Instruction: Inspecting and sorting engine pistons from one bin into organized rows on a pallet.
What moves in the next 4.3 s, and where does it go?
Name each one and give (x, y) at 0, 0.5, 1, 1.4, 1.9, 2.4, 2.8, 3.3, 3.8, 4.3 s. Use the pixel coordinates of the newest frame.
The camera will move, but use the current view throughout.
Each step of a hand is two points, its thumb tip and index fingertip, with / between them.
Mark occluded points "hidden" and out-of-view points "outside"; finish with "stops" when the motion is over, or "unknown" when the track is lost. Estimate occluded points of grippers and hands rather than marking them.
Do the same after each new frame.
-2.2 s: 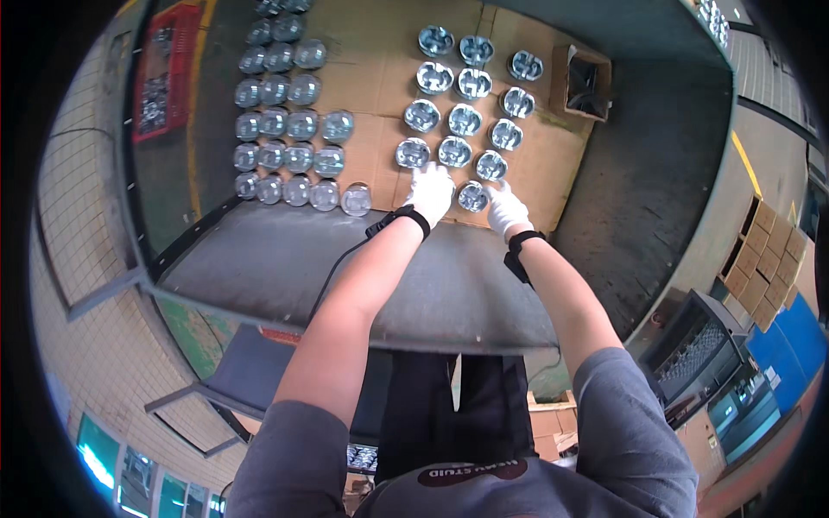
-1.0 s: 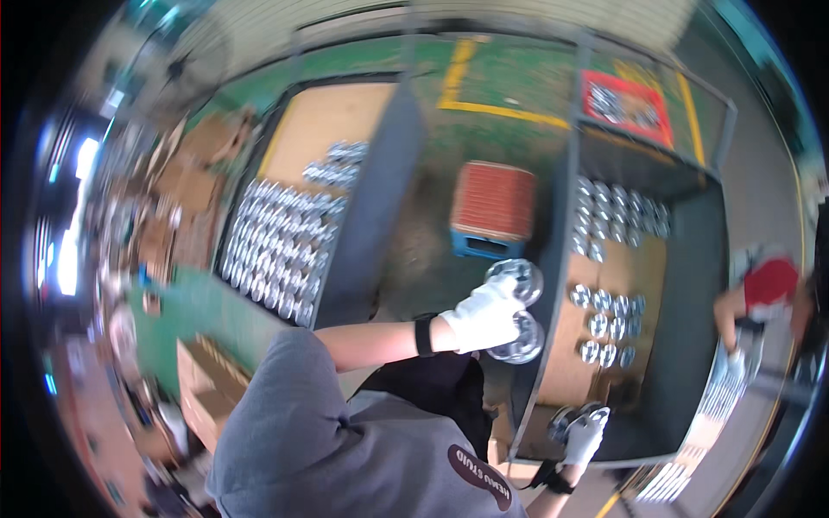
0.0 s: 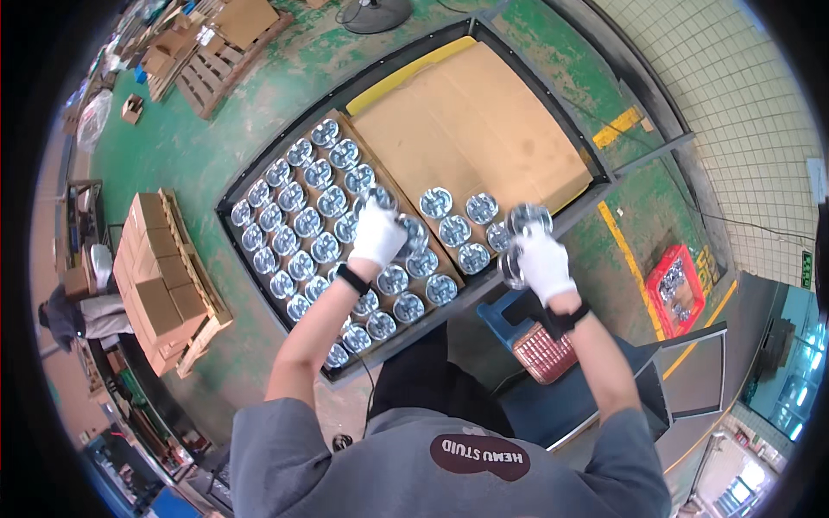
pair of silver pistons: (392, 220) (400, 163) (408, 164) (398, 162) stops
pair of silver pistons: (523, 243) (453, 167) (457, 169) (451, 167) stops
pair of silver pistons: (543, 418) (543, 418) (543, 418) (543, 418) (543, 418) (543, 418) (543, 418) (540, 413) (541, 401) (552, 466)
pair of silver pistons: (524, 456) (524, 456) (524, 456) (524, 456) (524, 456) (524, 456) (524, 456) (518, 447) (513, 444) (510, 503)
left hand: (396, 227)/(395, 220) (415, 162)/(409, 156) (412, 169)/(409, 166) (411, 227)/(412, 208) (528, 415)/(539, 408) (543, 468)/(550, 465) (544, 431)/(546, 425) (538, 408)/(536, 408) (532, 405)/(535, 401) (548, 466)/(551, 462)
right hand: (520, 247)/(518, 246) (456, 170)/(459, 166) (447, 175)/(449, 166) (505, 280)/(510, 264) (506, 466)/(514, 460) (475, 494)/(480, 492) (504, 464)/(504, 460) (509, 438)/(514, 438) (506, 440)/(508, 444) (506, 494)/(514, 494)

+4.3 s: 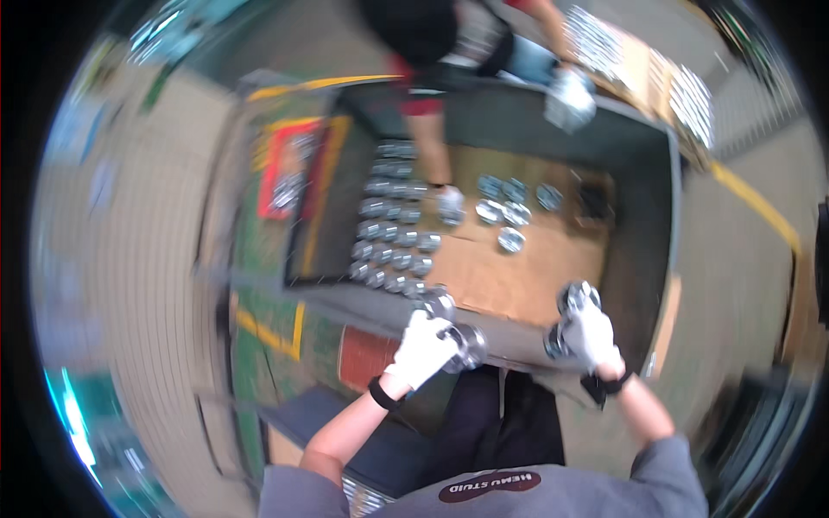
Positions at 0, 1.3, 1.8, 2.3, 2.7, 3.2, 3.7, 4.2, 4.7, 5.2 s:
pair of silver pistons: (449, 328) outside (328, 512) (321, 472) (315, 475) (319, 473) (321, 476) stops
pair of silver pistons: (570, 320) (300, 464) (325, 449) (315, 459) stops
left hand: (449, 343)/(445, 333) outside (328, 512)/(328, 510) (319, 469)/(322, 470) (316, 466)/(313, 467) (323, 479)/(322, 479) (330, 485)/(332, 484) (349, 495)/(349, 494) (330, 492)/(330, 491) (330, 484)/(331, 483)
right hand: (566, 318)/(563, 297) (301, 466)/(302, 464) (325, 452)/(328, 449) (312, 458)/(311, 457) (337, 449)/(335, 444) (363, 446)/(364, 438) (363, 445)/(363, 437) stops

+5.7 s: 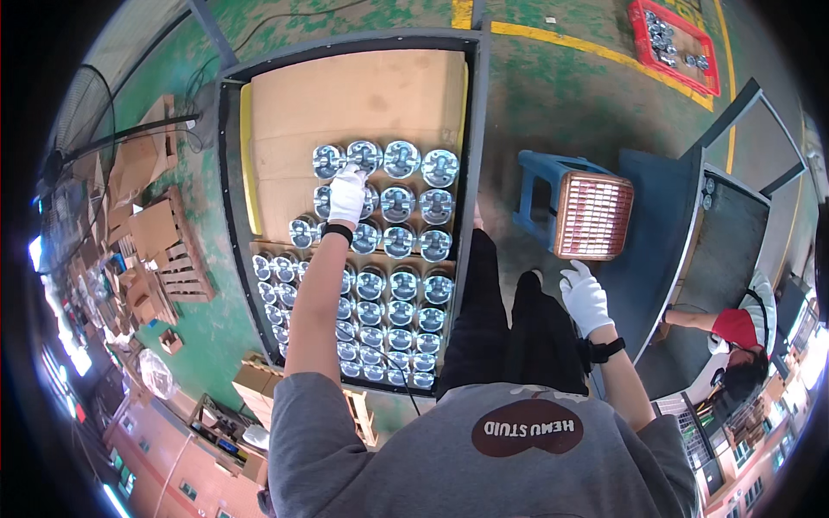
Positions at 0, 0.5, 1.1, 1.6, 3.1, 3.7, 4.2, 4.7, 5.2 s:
pair of silver pistons: hidden hidden (647, 297) (647, 297) (641, 288) (651, 361) (505, 384) (294, 300) (272, 219)
pair of silver pistons: hidden hidden (636, 316) (636, 316) (630, 342) (642, 397) (616, 391) (577, 339) (493, 260)
left hand: (365, 178)/(365, 176) (356, 186)/(354, 166) (613, 328)/(616, 318) (668, 316)/(668, 305) (634, 286)/(636, 280) (638, 360)/(635, 353) (506, 377)/(493, 372) (305, 300)/(299, 298) (275, 219)/(266, 217)
right hand: (564, 283)/(567, 274) (585, 308)/(585, 301) (601, 391)/(604, 387) (635, 372)/(640, 366) (626, 340)/(624, 339) (636, 397)/(638, 390) (614, 389)/(614, 379) (586, 340)/(579, 327) (528, 268)/(506, 256)

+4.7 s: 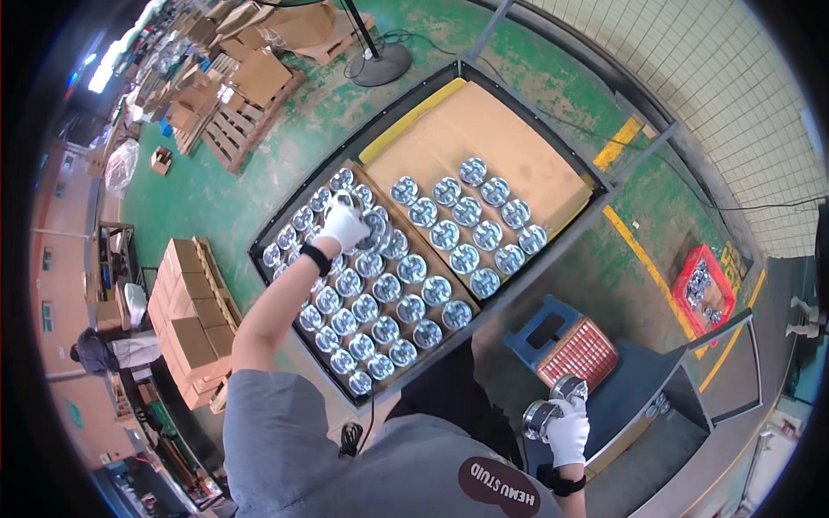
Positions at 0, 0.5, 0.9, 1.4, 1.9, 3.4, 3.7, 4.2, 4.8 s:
pair of silver pistons: (359, 219) (373, 168) (376, 161) stops
pair of silver pistons: (554, 405) (561, 306) (473, 175) (426, 169) (420, 165) stops
pair of silver pistons: (571, 438) (571, 438) (571, 438) (571, 438) (571, 438) (571, 438) (571, 438) (561, 429) (604, 460)
silver piston: (576, 464) (576, 464) (576, 464) (576, 464) (576, 464) (576, 464) (576, 464) (574, 465) (555, 507)
left hand: (362, 229)/(355, 225) (374, 171)/(367, 163) (384, 191)/(380, 178) (364, 340)/(359, 328) (418, 329)/(422, 321) (582, 484)/(584, 480) (566, 441)/(564, 437) (554, 429)/(555, 428) (599, 459)/(598, 457)
right hand: (553, 417)/(553, 404) (564, 320)/(555, 305) (478, 184)/(469, 181) (420, 171)/(420, 166) (480, 255)/(476, 243) (542, 505)/(544, 502) (565, 465)/(565, 463) (563, 455)/(569, 456) (548, 497)/(547, 498)

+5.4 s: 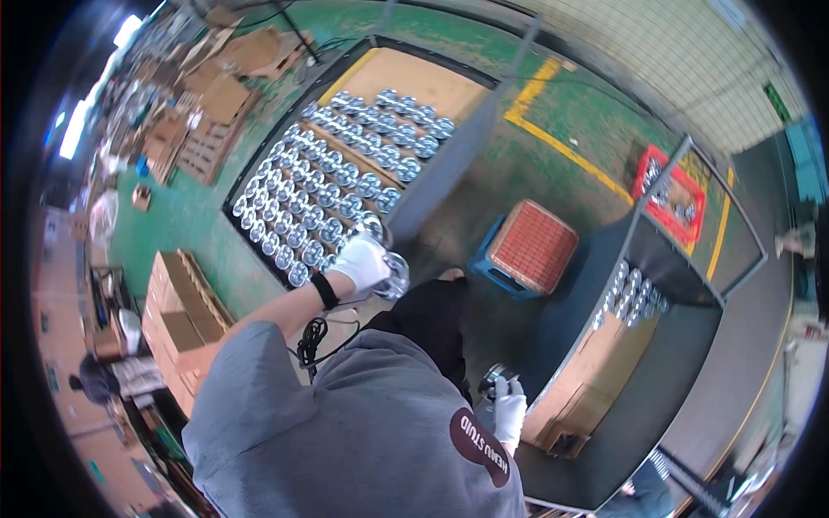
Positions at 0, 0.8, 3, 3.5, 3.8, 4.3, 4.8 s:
pair of silver pistons: (381, 254) (328, 125) (376, 99) hidden hidden hidden hidden
silver piston: (497, 383) (516, 240) (344, 79) hidden hidden hidden hidden
left hand: (387, 265)/(378, 261) (332, 130)/(328, 133) (333, 99)/(332, 99) (314, 94)/(309, 89) unknown
right hand: (501, 377)/(503, 379) (505, 231)/(518, 239) (510, 234)/(514, 238) (538, 340)/(540, 344) (553, 287)/(550, 288) (701, 433)/(710, 413) outside/(561, 516)

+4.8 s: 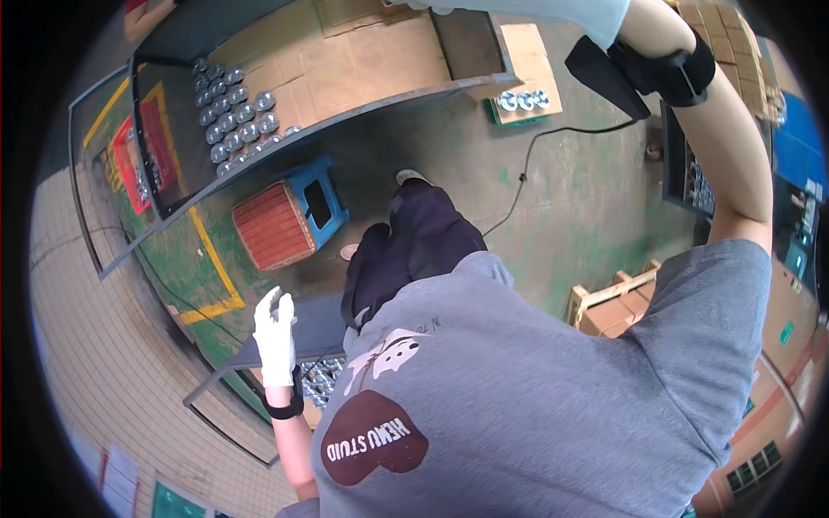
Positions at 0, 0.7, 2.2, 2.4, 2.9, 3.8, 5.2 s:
blue stool with red woven seat: (277, 224) (277, 224) (277, 224) (277, 224) (277, 229) (290, 197) hidden
left hand: (286, 298)/(278, 288) (302, 277)/(292, 267) (280, 239)/(281, 237) (283, 248)/(283, 243) (318, 217)/(320, 216) (307, 210)/(311, 205) (249, 151)/(256, 139)
right hand: outside (524, 81)/(504, 72) (403, 105)/(408, 103) (403, 107)/(407, 104) (389, 100)/(392, 99) (388, 99)/(390, 102) (304, 131)/(310, 117)

